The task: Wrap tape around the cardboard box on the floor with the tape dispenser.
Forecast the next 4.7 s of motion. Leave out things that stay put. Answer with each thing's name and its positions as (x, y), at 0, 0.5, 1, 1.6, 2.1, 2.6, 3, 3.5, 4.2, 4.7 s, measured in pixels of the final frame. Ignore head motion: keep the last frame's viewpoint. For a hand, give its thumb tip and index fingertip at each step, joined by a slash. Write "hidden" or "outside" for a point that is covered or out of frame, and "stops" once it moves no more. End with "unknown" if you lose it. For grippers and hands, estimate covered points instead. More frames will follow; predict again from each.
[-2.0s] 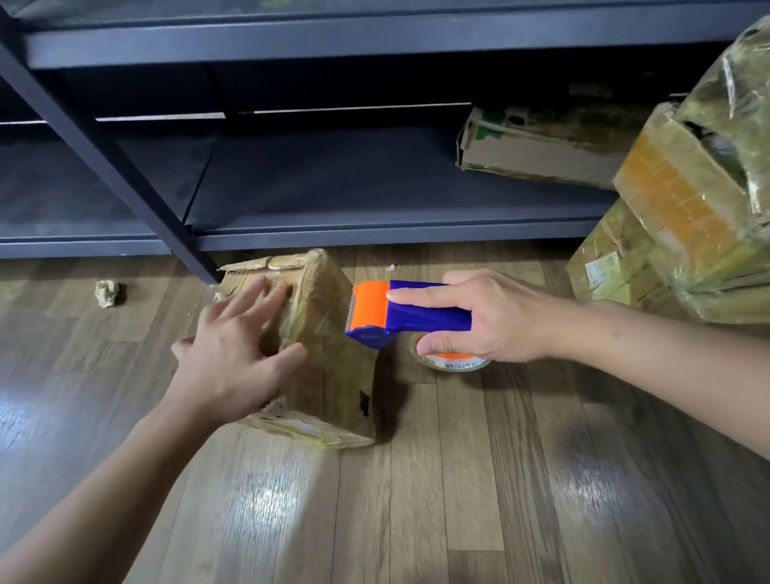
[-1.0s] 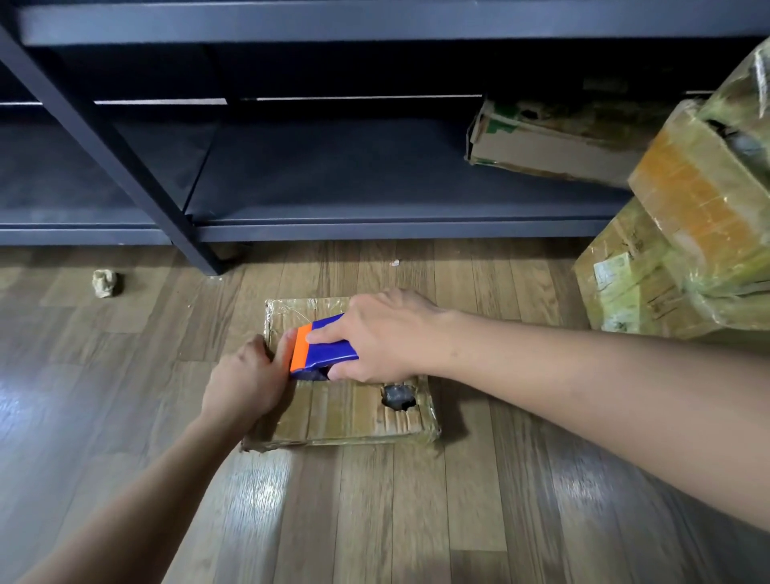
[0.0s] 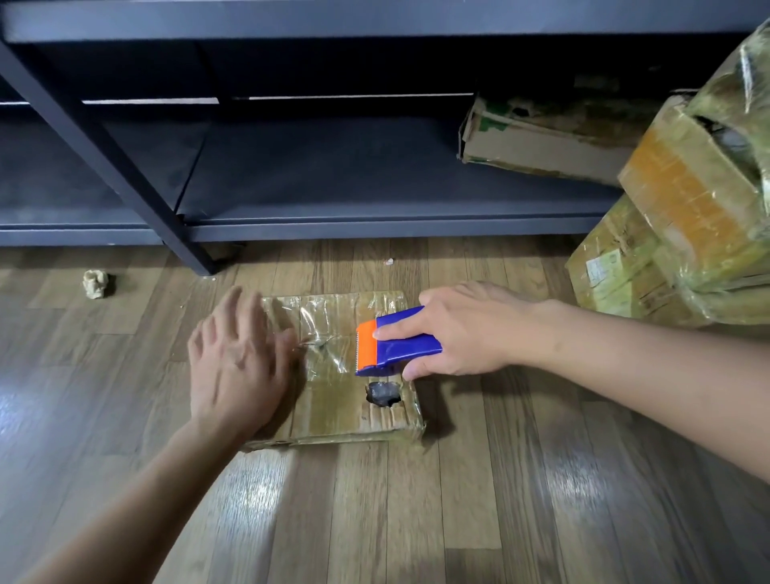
small taped cardboard box: (330, 371) (316, 362) (310, 359) (316, 356) (315, 354) (397, 332) (364, 366) (343, 356) (357, 347) (358, 347)
blue and orange tape dispenser: (407, 340) (398, 338) (444, 325) (445, 337) (447, 332) (408, 272) (344, 311) (351, 294) (419, 288) (434, 288)
left hand: (290, 325)/(258, 293) (379, 429)/(344, 329) (365, 422)/(333, 328) (431, 396)/(412, 289) (404, 370)/(385, 303) (369, 341)/(348, 257) (341, 376)/(331, 289) (335, 359)/(321, 291) (387, 353)/(335, 260) (395, 367)/(349, 274)
right hand: (395, 367)/(368, 321) (393, 364)/(363, 317) (442, 350)/(409, 304) (446, 367)/(412, 317) (441, 355)/(408, 309) (403, 288)/(357, 237) (332, 333)/(305, 300) (327, 327)/(303, 279) (400, 320)/(374, 275) (417, 315)/(382, 263)

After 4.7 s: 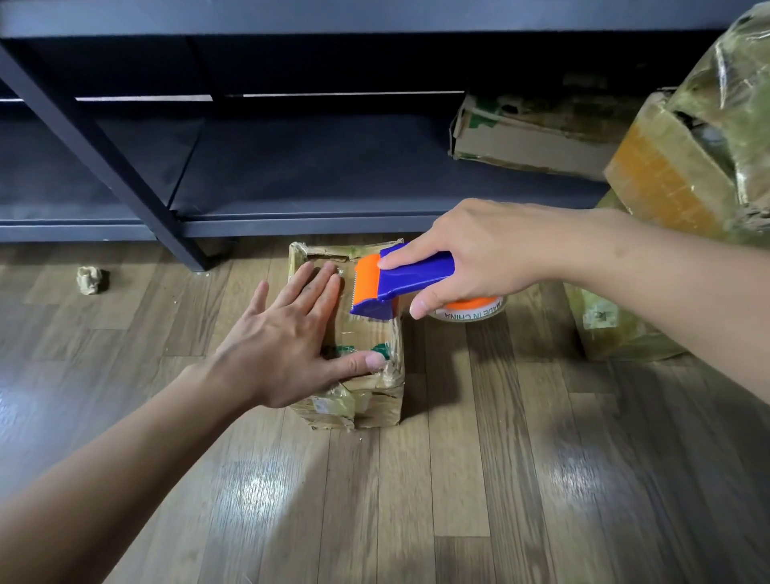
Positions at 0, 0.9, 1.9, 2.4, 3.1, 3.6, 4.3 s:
small taped cardboard box: (346, 337) (343, 335) (312, 341) (306, 345) (337, 373) (326, 381) (310, 346)
blue and orange tape dispenser: (419, 278) (453, 282) (401, 291) (360, 305) (323, 336) (300, 345) (385, 321)
left hand: (381, 355)/(338, 267) (421, 327)/(375, 254) (314, 322)/(295, 262) (309, 284)/(241, 249) (274, 327)/(276, 347) (260, 323)/(260, 354) (249, 306)/(255, 330)
right hand: (401, 304)/(369, 255) (443, 304)/(412, 261) (394, 320)/(362, 266) (357, 334)/(332, 277) (317, 351)/(292, 310) (293, 354)/(268, 314) (373, 340)/(346, 295)

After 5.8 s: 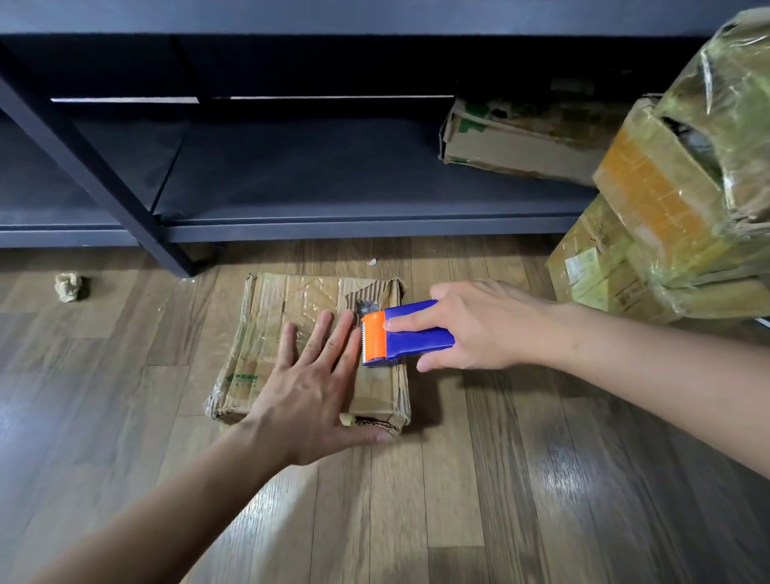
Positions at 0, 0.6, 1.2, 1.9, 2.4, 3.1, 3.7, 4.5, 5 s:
small taped cardboard box: (313, 352) (308, 351) (298, 349) (317, 333) (342, 345) (312, 342) (324, 341) (320, 338) (309, 338)
blue and orange tape dispenser: (413, 332) (455, 330) (444, 341) (376, 271) (337, 285) (361, 268) (371, 286) (438, 283) (415, 290)
left hand: (393, 428)/(357, 323) (373, 413)/(346, 323) (403, 365)/(372, 358) (325, 319)/(303, 335) (306, 321)/(294, 348) (305, 345)/(288, 267) (371, 377)/(319, 268) (360, 392)/(312, 274) (372, 339)/(331, 259)
right hand: (410, 359)/(379, 310) (459, 360)/(425, 307) (444, 370)/(414, 320) (359, 281)/(331, 236) (308, 297)/(285, 250) (327, 287)/(310, 253) (350, 306)/(323, 265) (427, 306)/(387, 261) (402, 308)/(370, 265)

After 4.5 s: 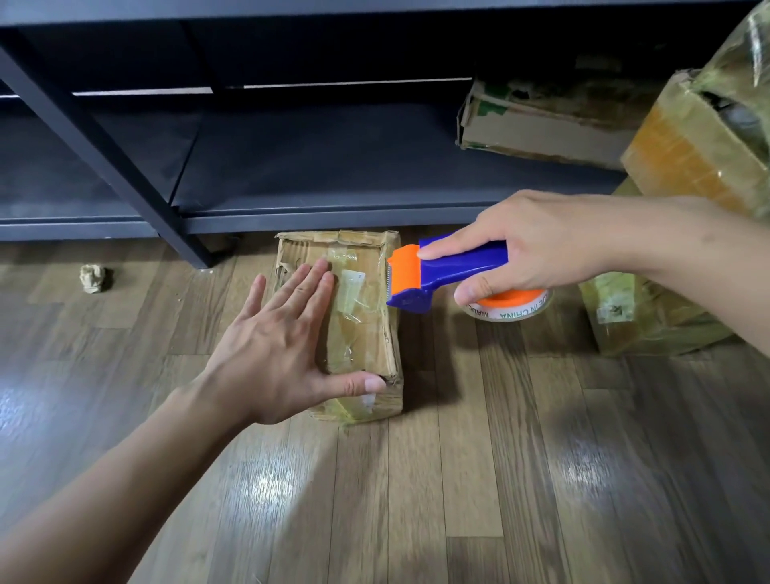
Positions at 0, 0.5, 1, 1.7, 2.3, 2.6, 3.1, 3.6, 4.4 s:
small taped cardboard box: (339, 328) (327, 327) (298, 328) (330, 346) (335, 351) (341, 351) (340, 357) (338, 360) (346, 359)
blue and orange tape dispenser: (461, 271) (436, 279) (381, 271) (389, 306) (353, 308) (351, 310) (340, 319) (333, 323) (339, 322)
left hand: (381, 382)/(330, 263) (391, 329)/(348, 248) (288, 313)/(273, 253) (304, 321)/(297, 267) (281, 285)/(266, 284) (286, 286)/(265, 291) (284, 294)/(265, 299) (281, 301)/(263, 309) (284, 304)/(268, 314)
right hand: (449, 294)/(407, 248) (422, 297)/(389, 253) (368, 292)/(336, 244) (387, 335)/(360, 280) (347, 337)/(323, 280) (340, 337)/(320, 286) (325, 344)/(306, 290) (326, 342)/(309, 298) (337, 346)/(311, 301)

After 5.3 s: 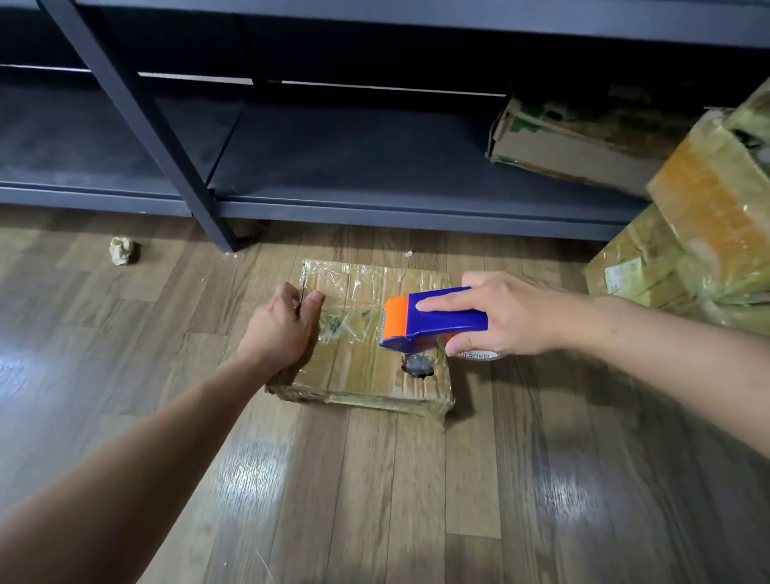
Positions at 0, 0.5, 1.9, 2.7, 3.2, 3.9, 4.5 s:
small taped cardboard box: (363, 337) (374, 340) (337, 334) (404, 331) (392, 344) (383, 338) (381, 334)
blue and orange tape dispenser: (439, 318) (440, 317) (476, 329) (428, 261) (401, 286) (435, 289) (479, 281)
left hand: (316, 287)/(298, 294) (339, 289)/(284, 293) (448, 394)/(413, 310) (360, 313)/(362, 248) (399, 355)/(372, 236) (397, 335)/(363, 259) (419, 344)/(368, 257)
right hand: (443, 344)/(415, 294) (434, 341)/(406, 288) (472, 357)/(447, 306) (424, 268)/(389, 222) (381, 297)/(349, 257) (423, 312)/(390, 260) (467, 302)/(425, 256)

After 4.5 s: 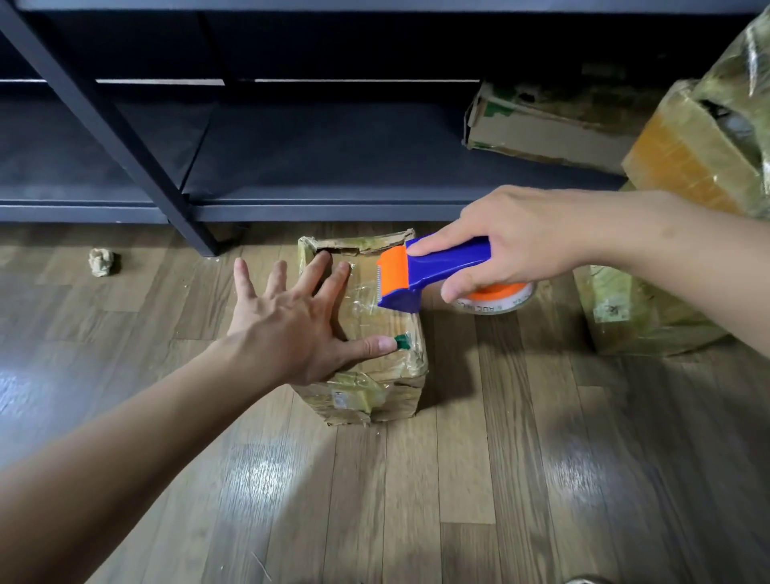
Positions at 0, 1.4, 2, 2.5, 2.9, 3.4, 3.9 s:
small taped cardboard box: (359, 329) (337, 311) (362, 307) (378, 347) (379, 349) (355, 346) (328, 330)
blue and orange tape dispenser: (449, 269) (447, 283) (440, 260) (350, 320) (349, 317) (358, 309) (413, 301)
left hand: (394, 336)/(344, 253) (399, 321)/(338, 244) (365, 291)/(337, 231) (309, 294)/(310, 319) (301, 299)/(312, 326) (289, 293)/(294, 315) (263, 285)/(265, 312)
right hand: (435, 291)/(395, 247) (437, 300)/(409, 255) (429, 273)/(405, 225) (336, 337)/(318, 291) (332, 332)/(315, 286) (348, 327)/(330, 278) (401, 325)/(376, 279)

